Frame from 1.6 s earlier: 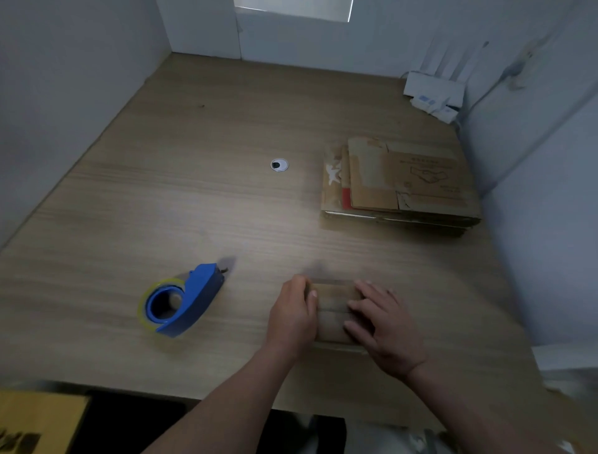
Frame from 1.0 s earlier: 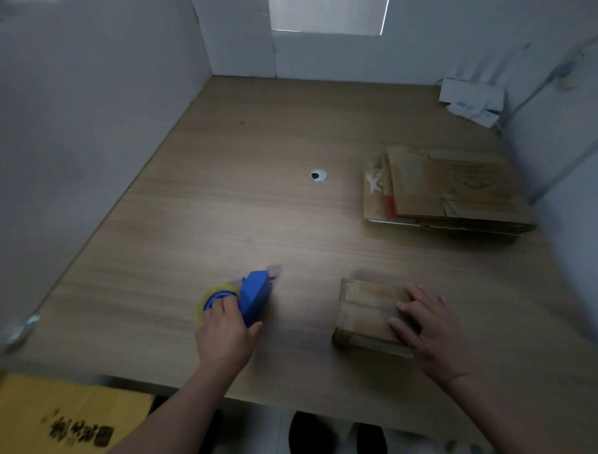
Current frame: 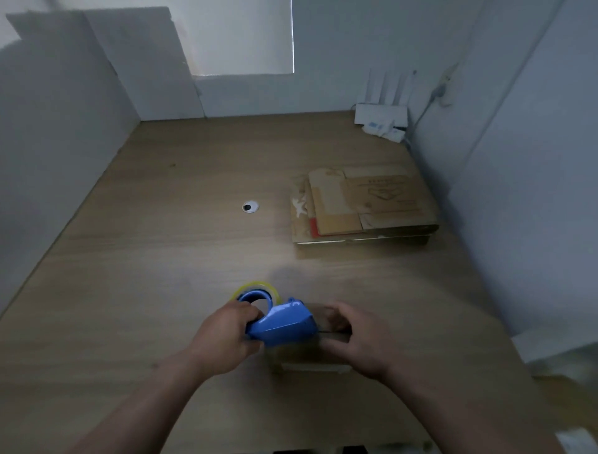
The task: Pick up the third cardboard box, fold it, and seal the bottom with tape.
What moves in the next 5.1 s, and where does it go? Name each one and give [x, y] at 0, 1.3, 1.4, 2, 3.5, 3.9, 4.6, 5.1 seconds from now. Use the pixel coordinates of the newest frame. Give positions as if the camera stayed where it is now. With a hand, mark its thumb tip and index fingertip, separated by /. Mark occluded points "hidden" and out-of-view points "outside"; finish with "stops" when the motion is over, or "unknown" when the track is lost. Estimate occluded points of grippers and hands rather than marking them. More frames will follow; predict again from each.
blue tape dispenser: [274, 318] [277, 319] [277, 320] [279, 323] [259, 323] [255, 326] [261, 323] [262, 323]
left hand: [260, 343]/[257, 332] [260, 340]/[254, 330] [260, 340]/[256, 330] [264, 341]/[272, 324] [249, 336]/[233, 329] [250, 330]/[243, 327] [273, 319]/[256, 309] [276, 319]/[259, 307]
right hand: [321, 344]/[322, 307] [324, 341]/[316, 307] [321, 340]/[311, 315] [328, 338]/[313, 314] [333, 317]/[333, 326] [352, 317]/[343, 324] [359, 323]/[353, 337] [360, 333]/[360, 346]

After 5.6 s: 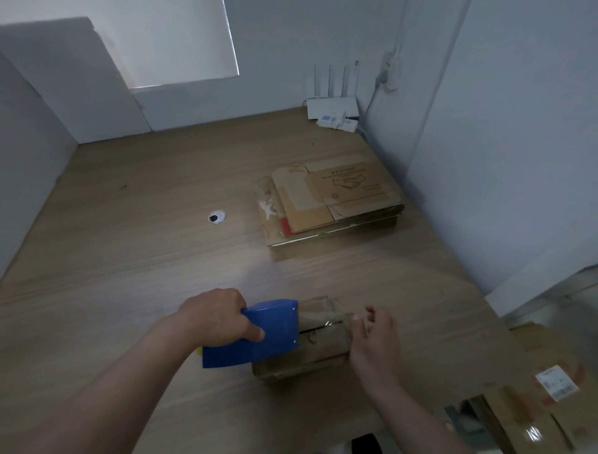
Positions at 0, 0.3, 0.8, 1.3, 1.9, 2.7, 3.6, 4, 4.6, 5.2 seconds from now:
blue tape dispenser: [250, 334] [252, 336] [241, 337] [180, 348] [231, 289] [270, 262] [233, 329] [231, 345] [246, 331] [257, 323]
small cardboard box: [303, 340] [299, 339] [293, 340] [290, 339] [299, 341] [301, 349] stops
left hand: [263, 328]/[245, 320] [264, 331]/[243, 326] [254, 332]/[231, 329] [189, 342]/[159, 347] [239, 287]/[227, 293] [274, 263]/[264, 265] [243, 338]/[219, 335] [237, 345]/[218, 354] [262, 319]/[244, 321] [276, 314]/[256, 307]
right hand: [357, 315]/[365, 308] [333, 306]/[342, 296] [328, 308]/[322, 299] [329, 306]/[324, 300] [335, 297]/[335, 286] [326, 266]/[292, 310] [335, 314]/[341, 295] [329, 328]/[338, 332] [330, 298]/[332, 314] [345, 310]/[343, 327]

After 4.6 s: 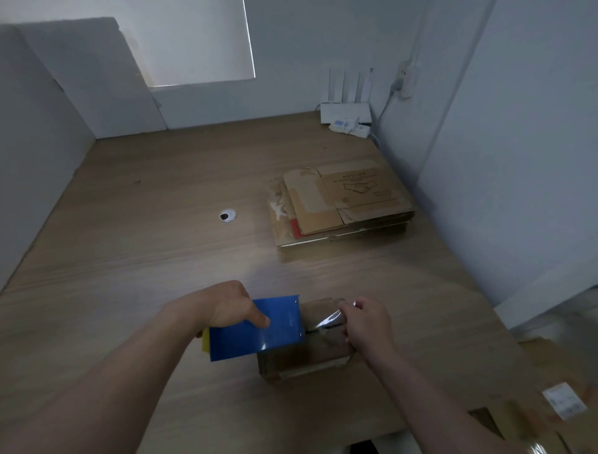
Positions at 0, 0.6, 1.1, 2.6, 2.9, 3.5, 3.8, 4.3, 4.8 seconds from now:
blue tape dispenser: [254, 329] [265, 321] [264, 320] [193, 369] [205, 356] [188, 347] [187, 344] [175, 354] [160, 365]
small cardboard box: [306, 340] [306, 340] [308, 335] [289, 339] [292, 338] [297, 336] [301, 340] [287, 348] [282, 336]
left hand: [270, 317]/[253, 319] [284, 313]/[264, 305] [283, 314]/[265, 306] [200, 361]/[189, 367] [222, 348]/[200, 350] [197, 332]/[173, 354] [192, 330]/[174, 356] [177, 339]/[159, 369] [165, 350]/[143, 382]
right hand: [338, 300]/[339, 316] [352, 313]/[349, 330] [342, 302]/[348, 284] [340, 302]/[338, 297] [340, 303]/[338, 297] [340, 303]/[335, 307] [334, 302]/[331, 317] [300, 318]/[309, 275] [249, 334]/[279, 279]

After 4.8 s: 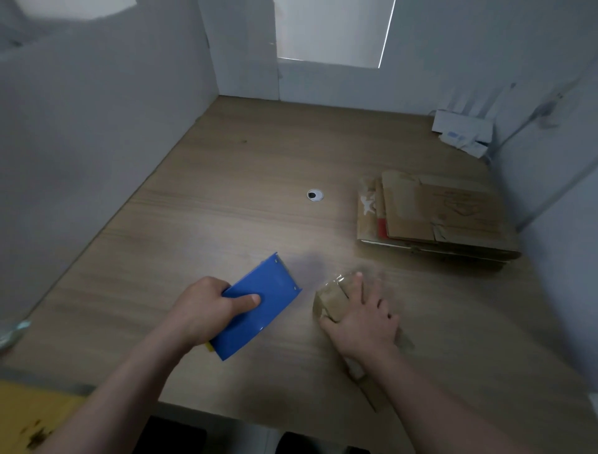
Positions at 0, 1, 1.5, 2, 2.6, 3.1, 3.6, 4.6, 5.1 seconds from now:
blue tape dispenser: [251, 306] [275, 324] [331, 309] [311, 302] [293, 290] [314, 285] [295, 276] [282, 293] [303, 296]
small cardboard box: [350, 326] [367, 335] [358, 343] [358, 343] [358, 343] [358, 343] [358, 343] [358, 343] [371, 342]
left hand: [259, 295]/[234, 314] [283, 314]/[259, 328] [344, 310]/[296, 310] [315, 302]/[284, 305] [298, 285]/[286, 295] [317, 282]/[303, 289] [299, 270]/[283, 283] [290, 285]/[279, 292] [310, 286]/[292, 297]
right hand: [321, 311]/[360, 272] [331, 285]/[347, 266] [364, 285]/[355, 282] [365, 318]/[344, 267] [344, 293]/[329, 267] [344, 284]/[341, 278] [340, 272]/[343, 278] [369, 272]/[367, 278] [361, 291]/[367, 272]

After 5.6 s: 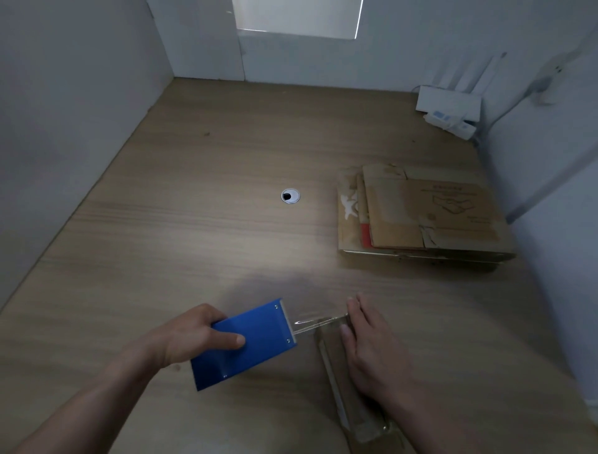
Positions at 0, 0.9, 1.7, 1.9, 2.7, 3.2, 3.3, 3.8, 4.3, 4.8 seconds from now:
blue tape dispenser: [242, 344] [239, 341] [211, 341] [207, 337] [199, 345] [227, 375] [228, 381] [237, 378] [228, 368] [264, 351]
small cardboard box: [358, 383] [351, 372] [338, 374] [342, 378] [344, 370] [328, 365] [328, 356] [348, 355] [349, 365] [352, 372]
left hand: [246, 337]/[230, 347] [255, 325]/[228, 330] [225, 325]/[197, 338] [221, 321]/[193, 335] [214, 329]/[185, 346] [242, 360]/[213, 382] [241, 365]/[212, 390] [249, 362]/[221, 380] [243, 350]/[208, 365] [270, 347]/[240, 348]
right hand: [345, 323]/[350, 296] [339, 319]/[352, 310] [313, 318]/[334, 309] [315, 324]/[332, 282] [316, 314]/[344, 306] [343, 333]/[363, 314] [352, 327]/[372, 318] [373, 399]/[345, 327] [333, 388]/[369, 345] [337, 328]/[326, 305]

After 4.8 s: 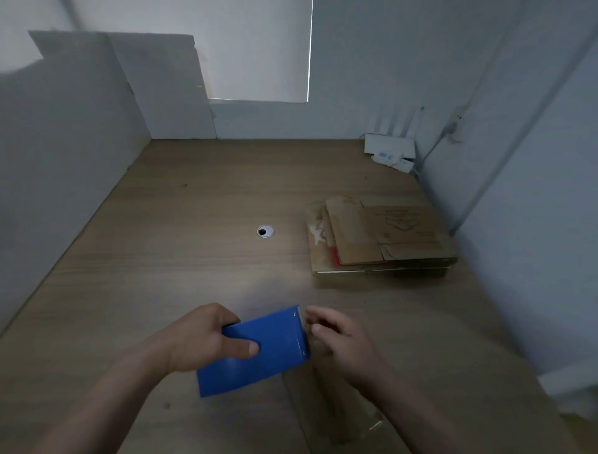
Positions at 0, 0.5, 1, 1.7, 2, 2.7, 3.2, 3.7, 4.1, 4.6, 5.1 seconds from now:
blue tape dispenser: [252, 351] [285, 345] [293, 334] [268, 343] [265, 348] [266, 355] [241, 363] [257, 358] [266, 355] [256, 366] [227, 352]
left hand: [257, 347]/[231, 351] [287, 345]/[265, 351] [295, 329]/[274, 339] [278, 331]/[262, 345] [278, 333]/[251, 353] [272, 343]/[254, 356] [247, 354]/[230, 367] [272, 347]/[247, 352] [282, 342]/[261, 338] [271, 353]/[255, 350] [238, 354]/[216, 356]
right hand: [313, 326]/[302, 310] [320, 332]/[315, 315] [347, 315]/[349, 320] [354, 317]/[352, 318] [343, 320]/[345, 326] [330, 329]/[328, 310] [327, 332]/[323, 316] stops

